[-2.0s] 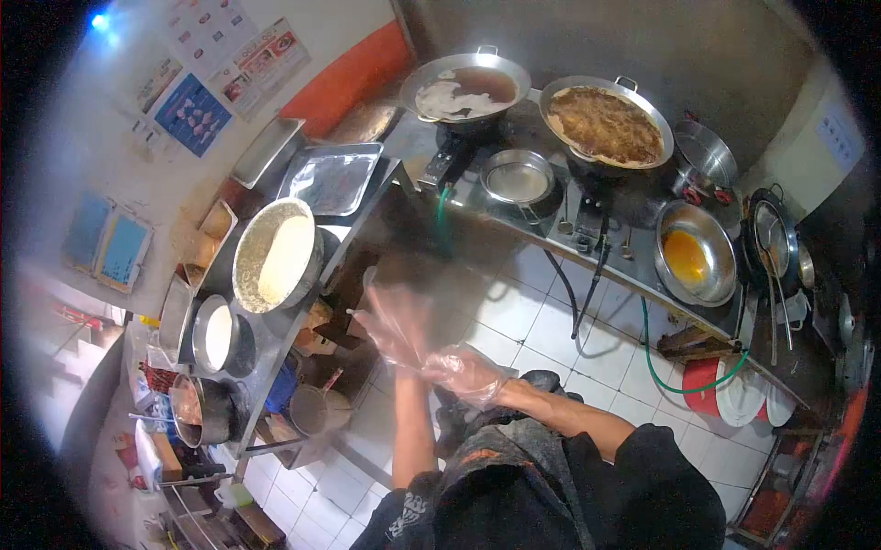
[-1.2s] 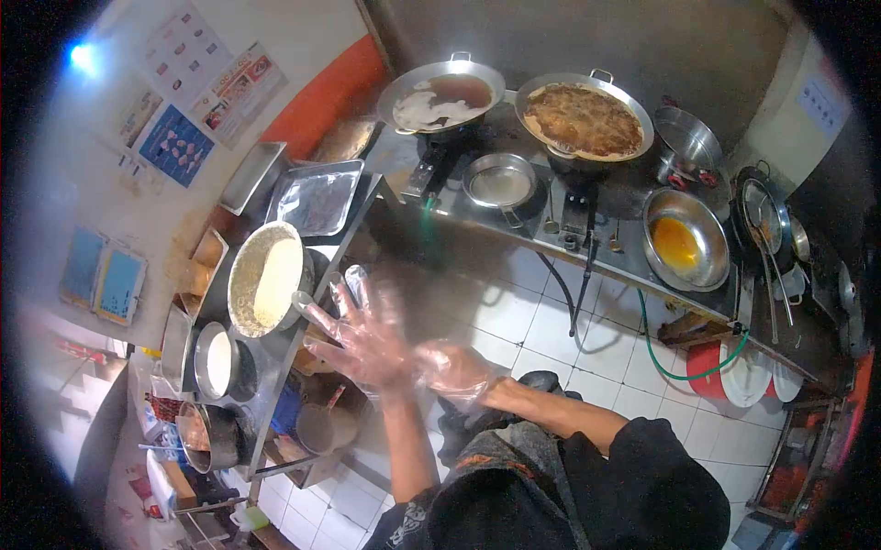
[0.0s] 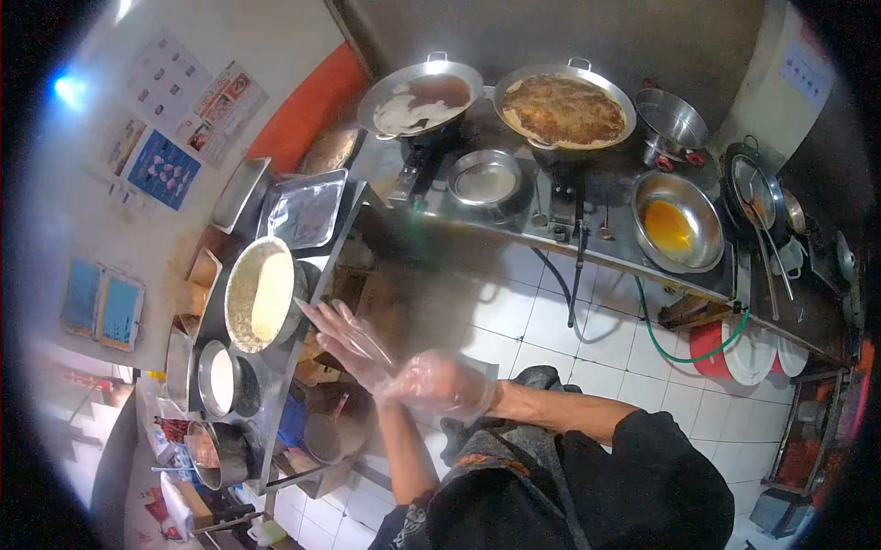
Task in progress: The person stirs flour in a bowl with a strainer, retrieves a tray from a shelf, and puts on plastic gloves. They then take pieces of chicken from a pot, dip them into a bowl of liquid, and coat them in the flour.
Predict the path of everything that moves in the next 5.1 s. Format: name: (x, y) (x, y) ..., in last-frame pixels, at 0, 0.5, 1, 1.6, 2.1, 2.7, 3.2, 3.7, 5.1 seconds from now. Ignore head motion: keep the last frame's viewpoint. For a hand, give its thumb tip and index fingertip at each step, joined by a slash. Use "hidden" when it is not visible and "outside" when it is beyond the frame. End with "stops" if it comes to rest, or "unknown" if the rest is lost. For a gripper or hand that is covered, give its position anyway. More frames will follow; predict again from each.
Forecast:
left hand: (315, 335)/(307, 301) (288, 417)/(260, 333) (296, 377)/(245, 329) (350, 295)/(281, 296) (359, 296)/(313, 288) (269, 352)/(280, 277) (234, 381)/(233, 316) (205, 373)/(204, 355) (210, 448)/(209, 447)
right hand: (409, 396)/(389, 382) (402, 375)/(394, 356) (405, 394)/(388, 357) (395, 377)/(378, 368) (409, 392)/(391, 387) (411, 377)/(398, 364) (342, 353)/(341, 344) (285, 408)/(279, 393) (270, 354)/(254, 350)

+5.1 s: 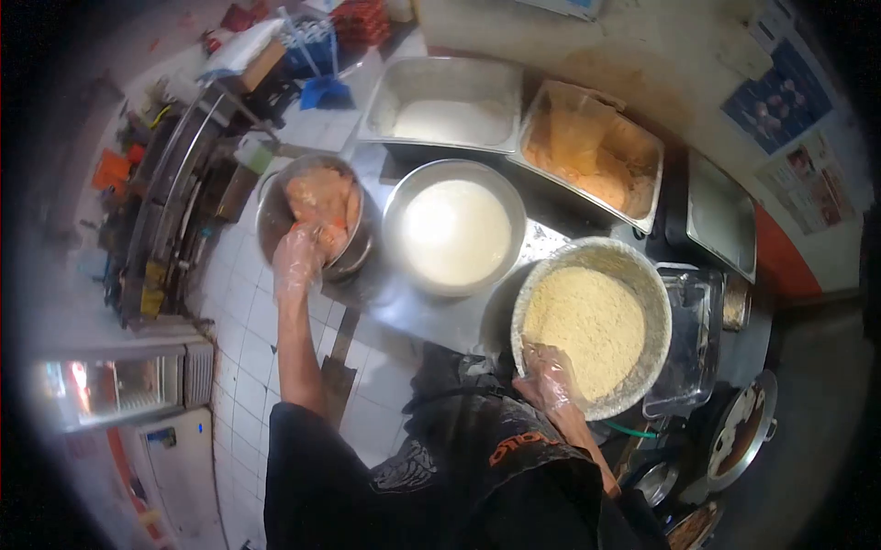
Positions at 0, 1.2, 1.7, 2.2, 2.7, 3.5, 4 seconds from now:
raw chicken piece: hidden (287, 233) (275, 238) (332, 255) (388, 256) (448, 262) (452, 272)
left hand: (323, 236)/(323, 224) (270, 212)/(282, 225) (244, 219)/(262, 217) (309, 247)/(309, 225) (361, 246)/(358, 236) (444, 266)/(448, 253) (435, 264)/(440, 266)
right hand: (521, 379)/(524, 339) (429, 286)/(429, 258) (331, 261)/(347, 229) (348, 228)/(360, 209) (407, 254)/(424, 213) (469, 241)/(467, 236) (466, 255)/(460, 253)

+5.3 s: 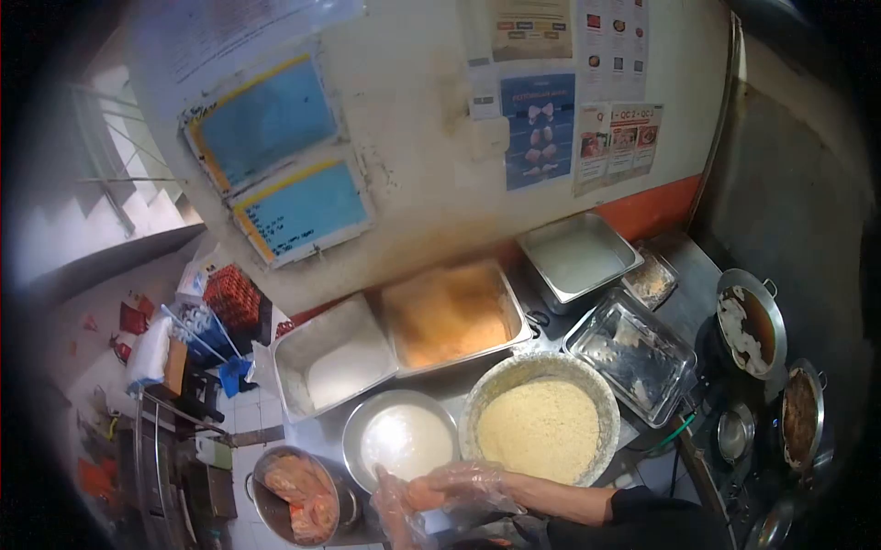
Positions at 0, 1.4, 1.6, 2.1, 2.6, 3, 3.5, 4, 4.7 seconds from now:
raw chicken piece: (428, 492) (443, 493) (445, 491) (410, 438) (402, 447) (420, 446) (427, 425) (396, 440) (364, 426)
left hand: (379, 468)/(400, 485) (365, 469)/(391, 483) (356, 480)/(387, 490) (352, 526)/(378, 526) (348, 546)/(370, 543) (443, 528)/(440, 521) (483, 525)/(483, 522) (464, 526)/(462, 524) (447, 523)/(443, 516)
right hand: (430, 486)/(420, 484) (446, 487)/(442, 486) (449, 485)/(447, 483) (404, 439)/(413, 439) (396, 451)/(397, 446) (405, 445)/(412, 440) (411, 433)/(413, 420) (384, 436)/(388, 429) (350, 420)/(352, 411)

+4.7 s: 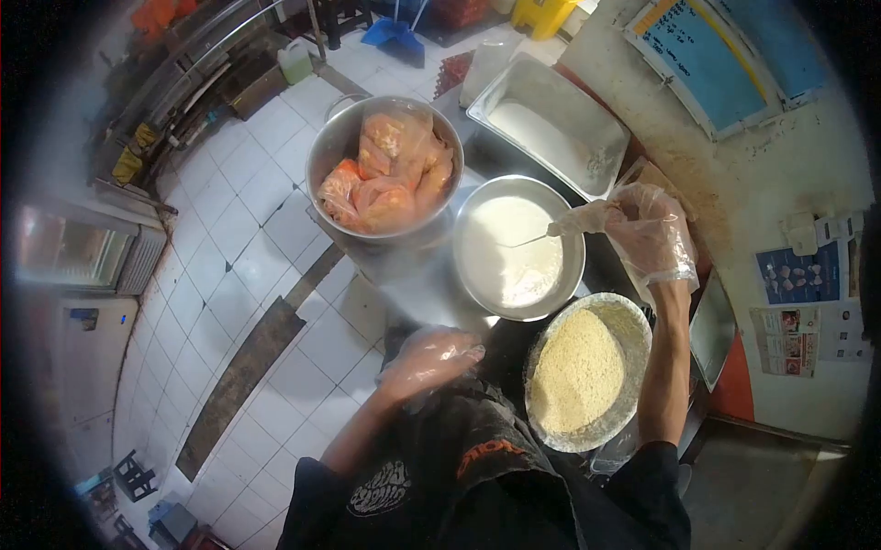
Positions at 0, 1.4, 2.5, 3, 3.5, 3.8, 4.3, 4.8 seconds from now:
raw chicken piece: (582, 219) hidden (553, 233) (630, 314) (594, 360) (594, 360) hidden hidden
left hand: (477, 353)/(470, 338) (582, 364)/(600, 346) (573, 402)/(578, 383) (560, 399)/(572, 386) (573, 408)/(577, 387) (567, 392)/(549, 366) (570, 380)/(540, 364) (589, 392)/(607, 368)
right hand: (611, 211)/(613, 206) (534, 222)/(530, 217) (568, 227)/(571, 231) (649, 315)/(649, 322) (616, 385)/(619, 388) (591, 382)/(584, 398) (588, 387)/(582, 396) (585, 380)/(604, 360)

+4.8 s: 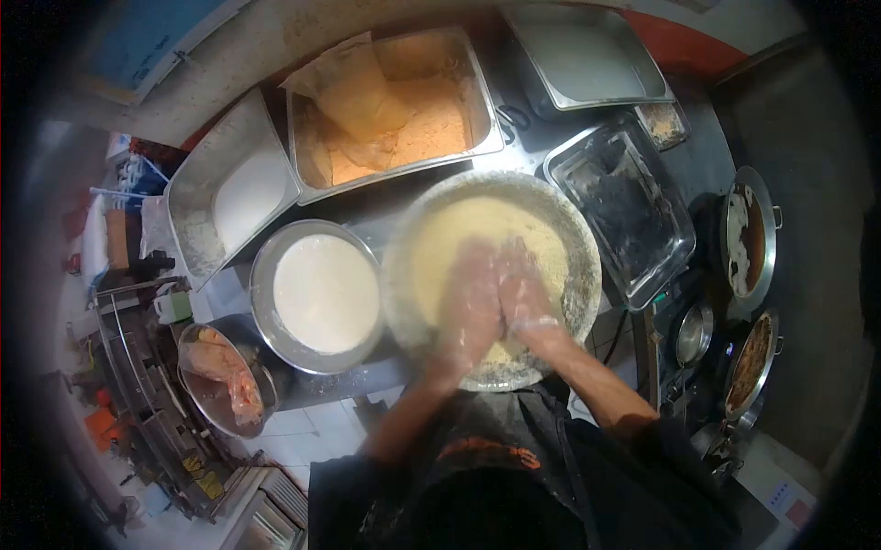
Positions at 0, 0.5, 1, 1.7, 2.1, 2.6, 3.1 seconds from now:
left hand: (512, 309)/(504, 263) (510, 305)/(506, 268) (464, 256)/(465, 238) (487, 270)/(505, 268) (479, 284)/(502, 277) (503, 270)/(518, 256) (509, 292)/(492, 276)
right hand: (505, 289)/(500, 250) (509, 302)/(503, 265) (522, 252)/(525, 251) (447, 249)/(441, 230) (458, 265)/(448, 248) (462, 243)/(444, 228) (441, 269)/(428, 250)

